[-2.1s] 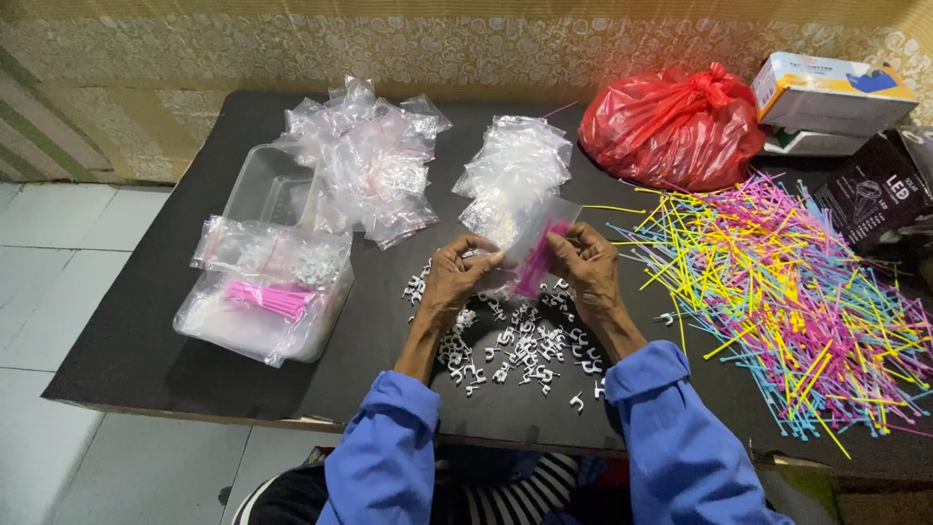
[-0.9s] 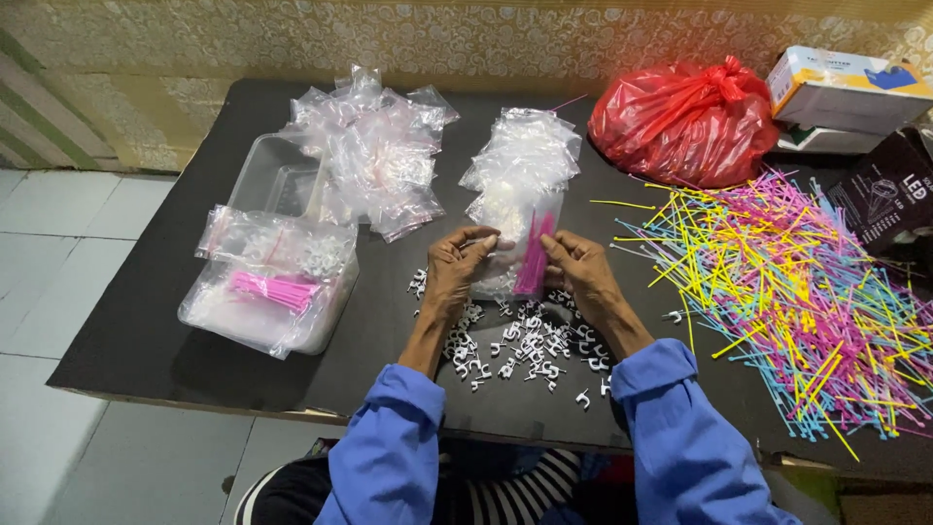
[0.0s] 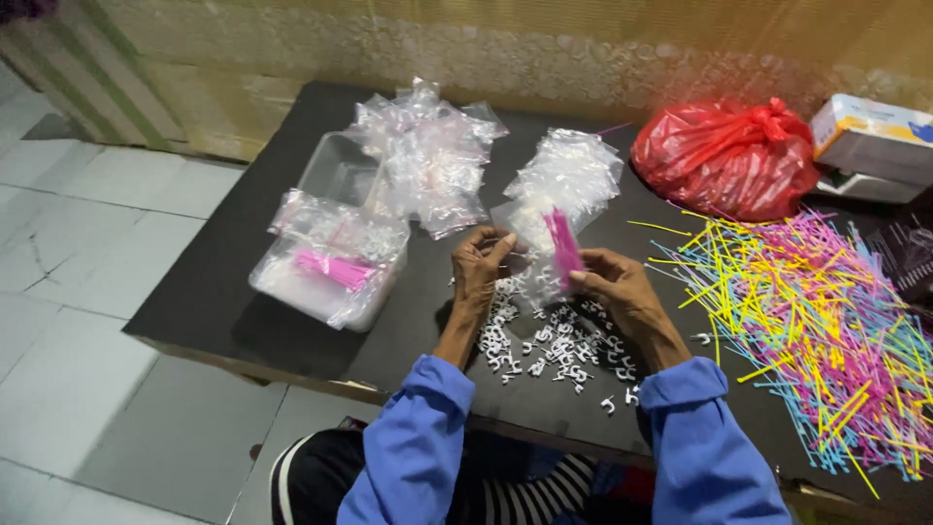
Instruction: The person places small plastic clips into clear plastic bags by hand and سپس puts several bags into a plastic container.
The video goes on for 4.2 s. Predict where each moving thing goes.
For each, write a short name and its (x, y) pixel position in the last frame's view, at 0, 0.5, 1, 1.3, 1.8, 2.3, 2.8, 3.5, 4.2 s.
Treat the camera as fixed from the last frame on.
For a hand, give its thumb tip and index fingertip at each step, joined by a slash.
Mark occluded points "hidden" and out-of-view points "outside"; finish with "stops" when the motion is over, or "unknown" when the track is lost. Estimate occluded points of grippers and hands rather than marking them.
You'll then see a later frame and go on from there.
clear bag of pink cable ties: (544, 254) (529, 245) (373, 267) (326, 272) (318, 270) stops
left hand: (513, 234)/(509, 234) (483, 241)/(480, 244) (322, 271)/(308, 268) (276, 267)/(253, 264) (267, 270)/(248, 260) (269, 273)/(256, 258) (261, 272)/(247, 255) (277, 305)/(243, 282) (443, 251)/(444, 229)
right hand: (570, 276)/(570, 255) (572, 255)/(577, 237) (418, 254)/(430, 232) (352, 253)/(375, 232) (345, 265)/(354, 240) (324, 323)/(325, 279) (317, 325)/(319, 281) (387, 274)/(389, 239) (466, 227)/(456, 205)

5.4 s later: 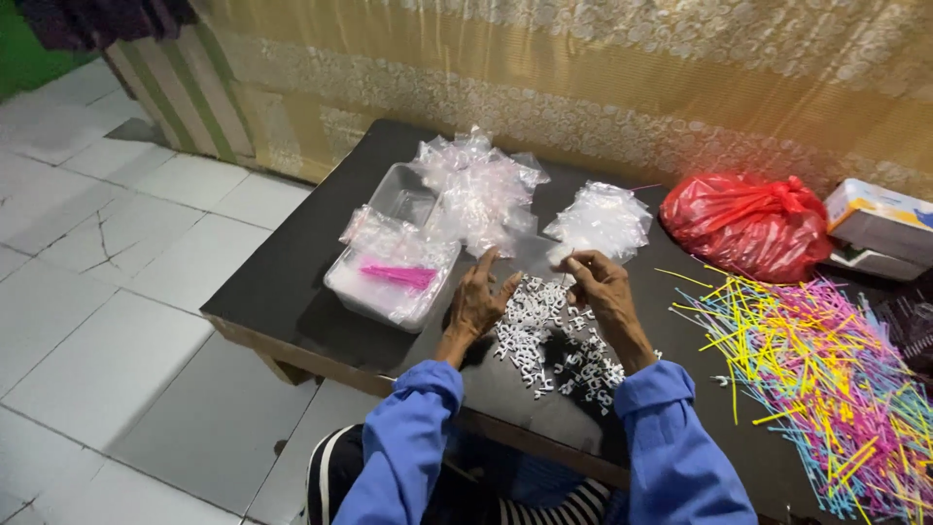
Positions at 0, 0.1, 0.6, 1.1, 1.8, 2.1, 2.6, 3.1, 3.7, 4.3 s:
small clear zip bag: (539, 255) (546, 262) (584, 270) (593, 289) (598, 271) stops
left hand: (520, 274)/(497, 250) (524, 267)/(515, 259) (564, 262)/(561, 258) (597, 290)/(600, 281) (581, 281)/(587, 271) (585, 282)/(588, 276) (603, 298)/(607, 273) (599, 286)/(604, 282) (586, 271)/(585, 274) (581, 263)/(581, 263)
right hand: (572, 260)/(567, 261) (582, 267)/(577, 266) (612, 280)/(612, 279) (604, 281)/(606, 282) (611, 275)/(625, 268) (609, 284)/(589, 276) (606, 285)/(608, 281) (608, 286)/(606, 282) (616, 287)/(622, 287) (619, 292)/(621, 261)

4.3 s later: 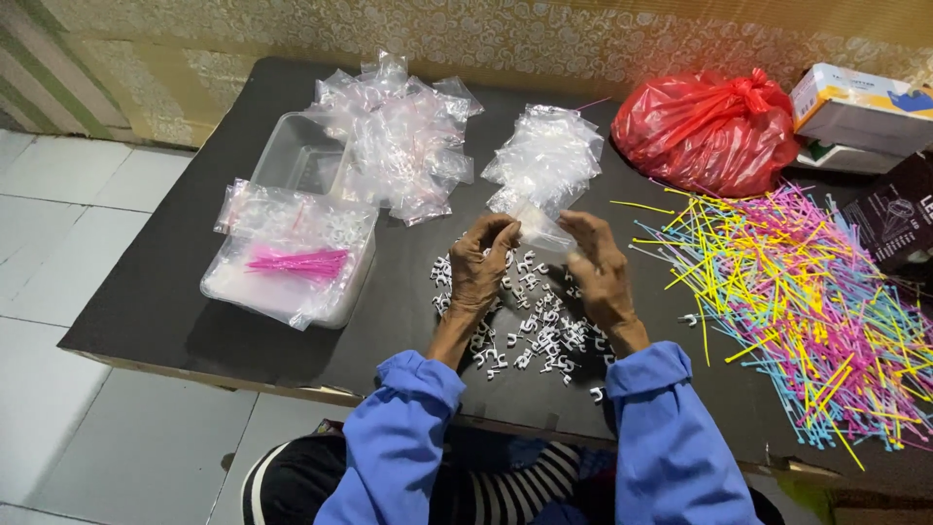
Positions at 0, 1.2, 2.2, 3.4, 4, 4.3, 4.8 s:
small clear zip bag: (542, 233) (539, 233) (533, 237) (489, 293) (491, 298) (493, 298) (497, 304)
left hand: (518, 224)/(518, 225) (530, 237)/(526, 225) (515, 222)/(503, 218) (483, 291)/(475, 281) (485, 295)/(479, 282) (486, 294)/(482, 283) (491, 293)/(489, 277)
right hand: (565, 256)/(564, 215) (556, 243)/(554, 238) (553, 246)/(550, 237) (617, 380)/(636, 321) (547, 314)/(546, 295) (554, 314)/(550, 304) (539, 286)/(544, 274)

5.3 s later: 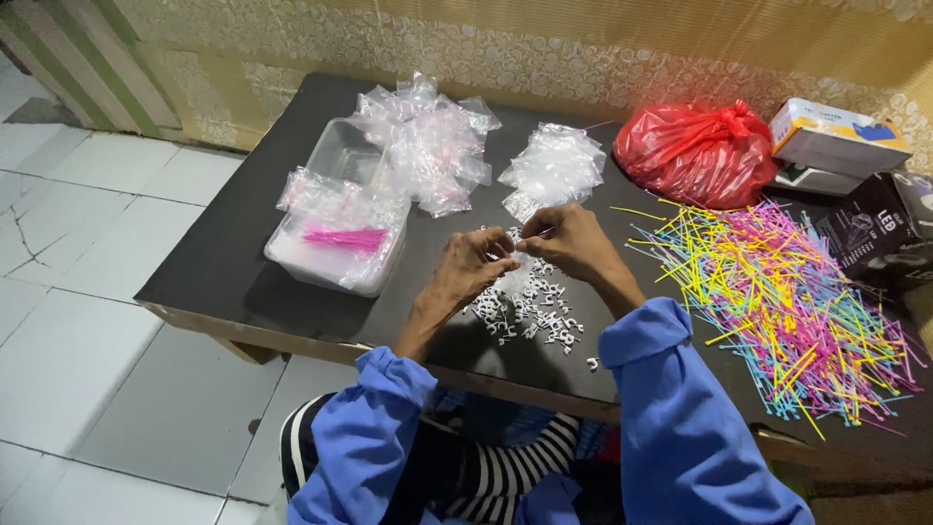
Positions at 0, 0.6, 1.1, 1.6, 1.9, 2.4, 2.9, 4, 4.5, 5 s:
small clear zip bag: (516, 271) (496, 261) (503, 267) (511, 274) (516, 276) (520, 276) (504, 257) (511, 264) (518, 273) (508, 260)
small white plastic clip: hidden hidden (539, 285) (551, 254) (527, 252) hidden hidden hidden hidden hidden
small white plastic clip: hidden hidden hidden hidden hidden hidden hidden (554, 280) (519, 243) hidden
left hand: (511, 266)/(512, 252) (489, 254)/(486, 239) (497, 262)/(496, 248) (508, 265)/(508, 251) (513, 269)/(517, 255) (517, 268)/(521, 252) (497, 249)/(493, 233) (504, 261)/(504, 247) (515, 264)/(516, 251) (504, 253)/(498, 239)
right hand: (526, 249)/(521, 240) (537, 299)/(529, 278) (543, 292)/(539, 280) (555, 264)/(556, 248) (533, 261)/(532, 244) (527, 246)/(525, 233) (555, 312)/(544, 292) (558, 285)/(561, 273) (525, 251)/(520, 240) (557, 299)/(557, 282)

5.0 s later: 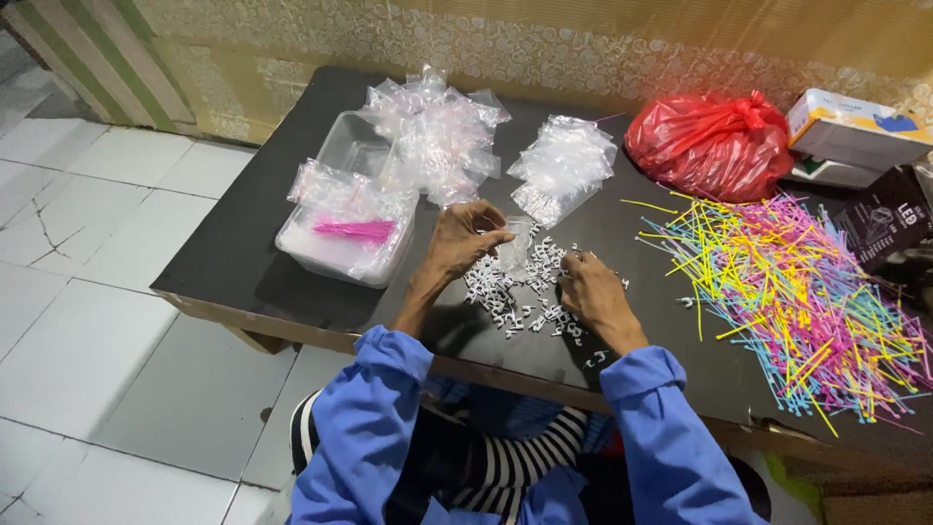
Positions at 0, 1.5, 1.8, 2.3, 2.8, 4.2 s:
small clear zip bag: (515, 246) (517, 249) (519, 246) (524, 252) (527, 242) (538, 201)
left hand: (511, 239)/(504, 225) (515, 246)/(512, 231) (516, 243)/(512, 230) (522, 246)/(520, 232) (526, 233)/(521, 222) (536, 225)/(525, 213)
right hand: (564, 287)/(564, 270) (584, 269)/(577, 254) (584, 271)/(577, 263) (539, 236)/(537, 221) (540, 241)/(538, 231) (549, 208)/(546, 211)

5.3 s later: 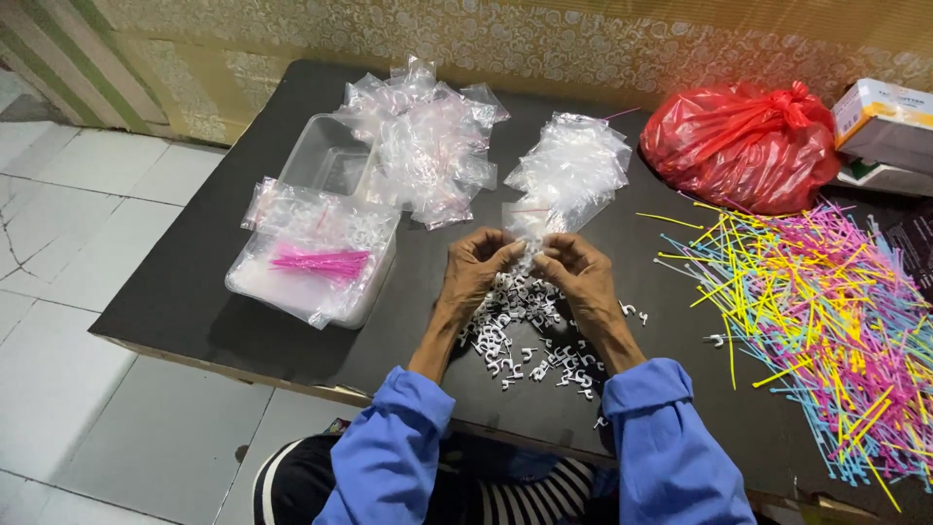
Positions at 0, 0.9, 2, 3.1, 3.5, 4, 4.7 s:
small clear zip bag: (529, 238) (524, 239) (310, 212) (330, 207) (313, 215) stops
larger clear plastic bag: (563, 209) (563, 209) (563, 209) (563, 209) (563, 209) (547, 209) (565, 238)
left hand: (524, 247)/(516, 243) (521, 251)/(513, 246) (294, 217)/(265, 214) (321, 209)/(320, 201) (456, 222)/(461, 211) (507, 258)/(517, 246) (569, 228)/(542, 219)
right hand: (536, 256)/(544, 242) (538, 258)/(544, 244) (325, 203)/(328, 191) (341, 237)/(324, 209) (490, 213)/(488, 208) (553, 231)/(556, 226) (610, 258)/(601, 253)

